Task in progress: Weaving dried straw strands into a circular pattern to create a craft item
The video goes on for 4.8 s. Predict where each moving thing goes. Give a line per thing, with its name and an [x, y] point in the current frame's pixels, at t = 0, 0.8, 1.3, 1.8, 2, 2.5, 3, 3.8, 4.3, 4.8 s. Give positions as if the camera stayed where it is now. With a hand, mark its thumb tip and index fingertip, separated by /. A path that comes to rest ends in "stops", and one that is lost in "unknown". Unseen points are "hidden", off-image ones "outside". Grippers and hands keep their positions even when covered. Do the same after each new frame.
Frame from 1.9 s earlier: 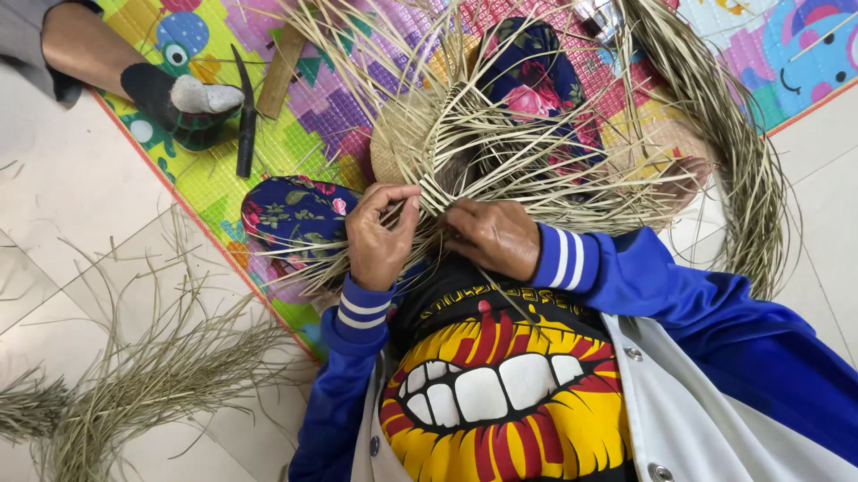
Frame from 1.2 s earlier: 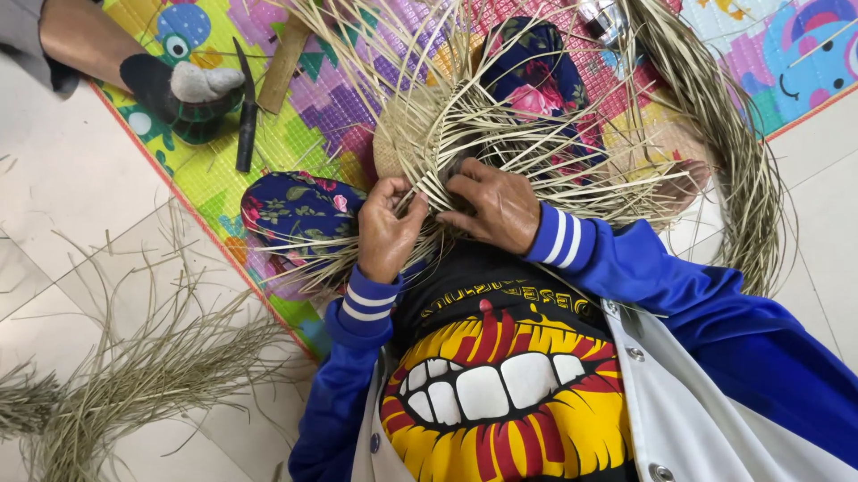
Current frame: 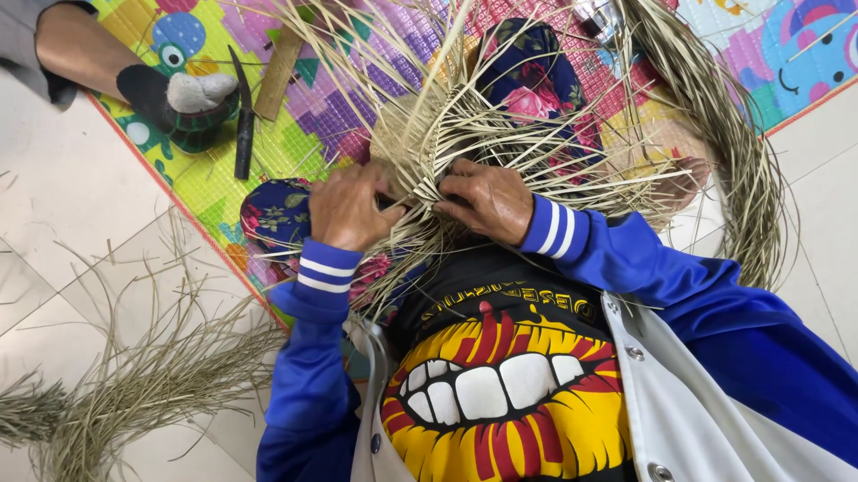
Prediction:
left hand: [397, 213]/[380, 191] [340, 183]/[311, 150] [405, 211]/[402, 197] [416, 197]/[411, 205] [418, 193]/[413, 205] [424, 172]/[409, 198] [424, 170]/[412, 197] [422, 176]/[408, 192] [428, 178]/[417, 187] [431, 183]/[420, 187]
right hand: [439, 207]/[449, 199] [436, 208]/[448, 202] [435, 207]/[446, 198] [436, 208]/[445, 200] [435, 208]/[442, 199] [433, 209]/[447, 196] [435, 199]/[438, 178] [440, 192]/[438, 181] [447, 179]/[439, 172] [428, 176]/[423, 155]

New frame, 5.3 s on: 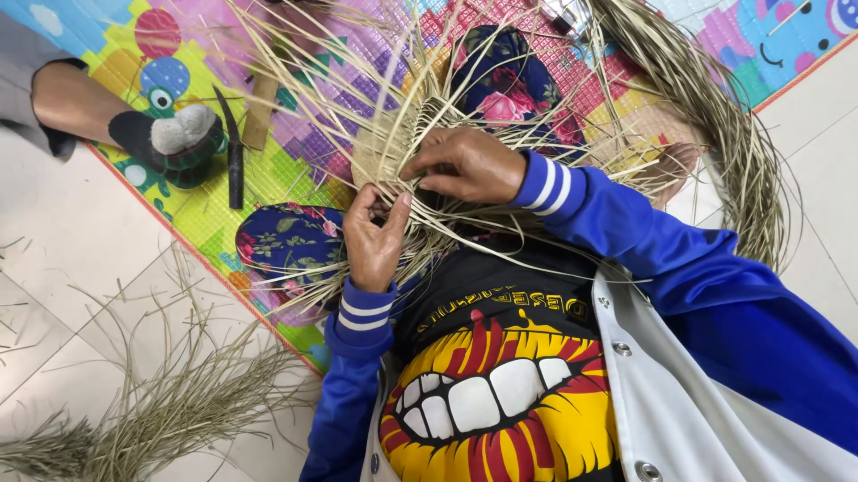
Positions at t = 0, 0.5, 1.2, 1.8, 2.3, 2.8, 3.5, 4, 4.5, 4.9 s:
left hand: [410, 195]/[403, 205] [412, 190]/[408, 198] [409, 197]/[399, 189] [413, 192]/[404, 199] [407, 187]/[402, 190] [404, 172]/[400, 173] [410, 187]/[404, 192] [383, 214]/[378, 201] [389, 212]/[383, 207] [386, 209]/[388, 210]
right hand: [421, 188]/[408, 179] [410, 179]/[410, 169] [404, 130]/[402, 124] [408, 188]/[399, 177] [406, 196]/[405, 189] [464, 343]/[431, 327] [404, 278]/[414, 272] [379, 290]/[356, 280] [359, 289]/[343, 281] [385, 296]/[350, 304]

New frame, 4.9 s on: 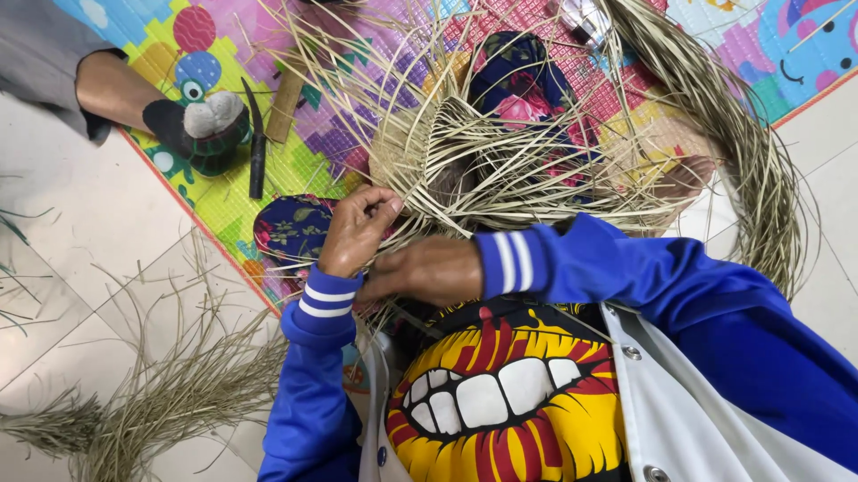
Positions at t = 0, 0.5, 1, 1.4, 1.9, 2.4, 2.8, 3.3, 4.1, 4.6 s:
right hand: [396, 290]/[362, 296] [390, 190]/[386, 182] [432, 216]/[423, 219] [420, 209]/[418, 194] [371, 144]/[375, 142] [415, 202]/[420, 197] [436, 199]/[429, 194] [431, 196]/[424, 188] [458, 205]/[448, 204] [411, 199]/[414, 199]

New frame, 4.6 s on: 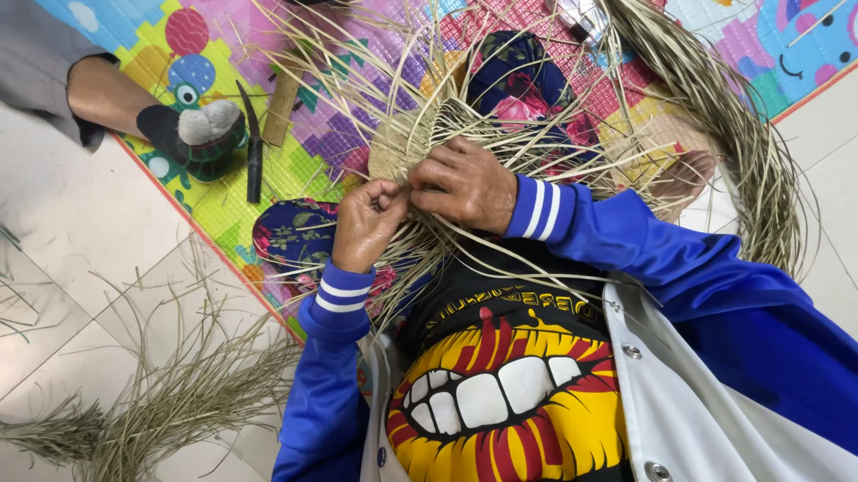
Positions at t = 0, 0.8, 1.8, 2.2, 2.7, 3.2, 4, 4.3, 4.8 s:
left hand: [404, 201]/[406, 200] [408, 198]/[409, 204] [410, 199]/[399, 210] [414, 191]/[400, 186] [417, 192]/[411, 196] [420, 192]/[415, 192] [414, 190]/[412, 184] stops
right hand: [408, 198]/[411, 197] [421, 203]/[429, 203] [402, 174]/[414, 173] [436, 138]/[428, 138] [427, 191]/[430, 186] [432, 186]/[442, 180] [399, 182]/[412, 176] [430, 120]/[400, 125] [419, 154]/[409, 150]

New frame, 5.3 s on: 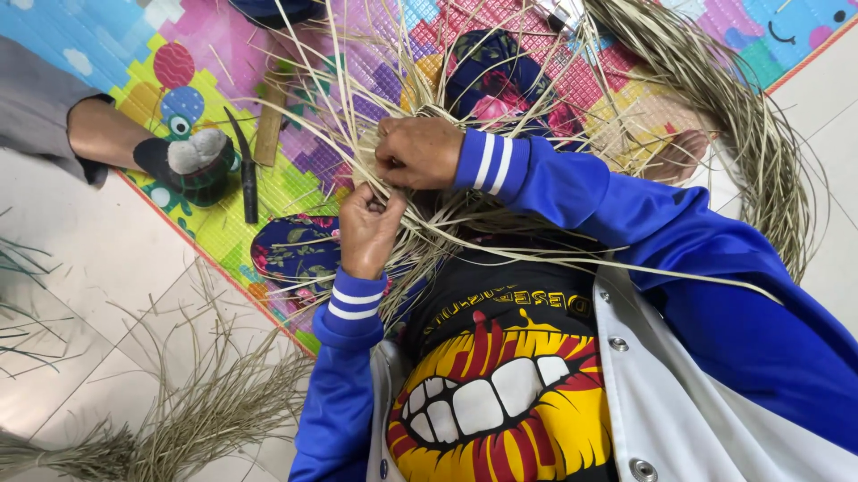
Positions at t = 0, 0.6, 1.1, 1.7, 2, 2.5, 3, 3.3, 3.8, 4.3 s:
right hand: [388, 175]/[396, 172] [404, 181]/[394, 176] [393, 187]/[394, 176] [400, 173]/[397, 171] [415, 205]/[425, 199] [429, 146]/[433, 138] [404, 181]/[405, 173] [403, 190]/[411, 184] [361, 173]/[376, 171] [377, 164]/[368, 153]

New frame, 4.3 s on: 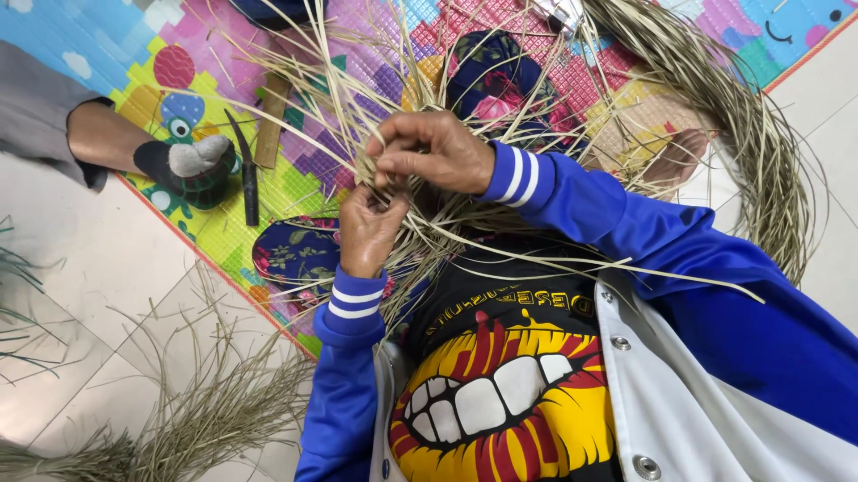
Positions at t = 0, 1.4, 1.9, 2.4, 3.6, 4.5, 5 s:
left hand: [407, 199]/[401, 192] [411, 193]/[405, 197] [410, 196]/[407, 196] [409, 190]/[402, 183] [413, 188]/[408, 176] [405, 175]/[398, 176] [400, 181]/[394, 178]
right hand: [378, 165]/[370, 154] [417, 180]/[422, 174] [385, 160]/[392, 160] unknown

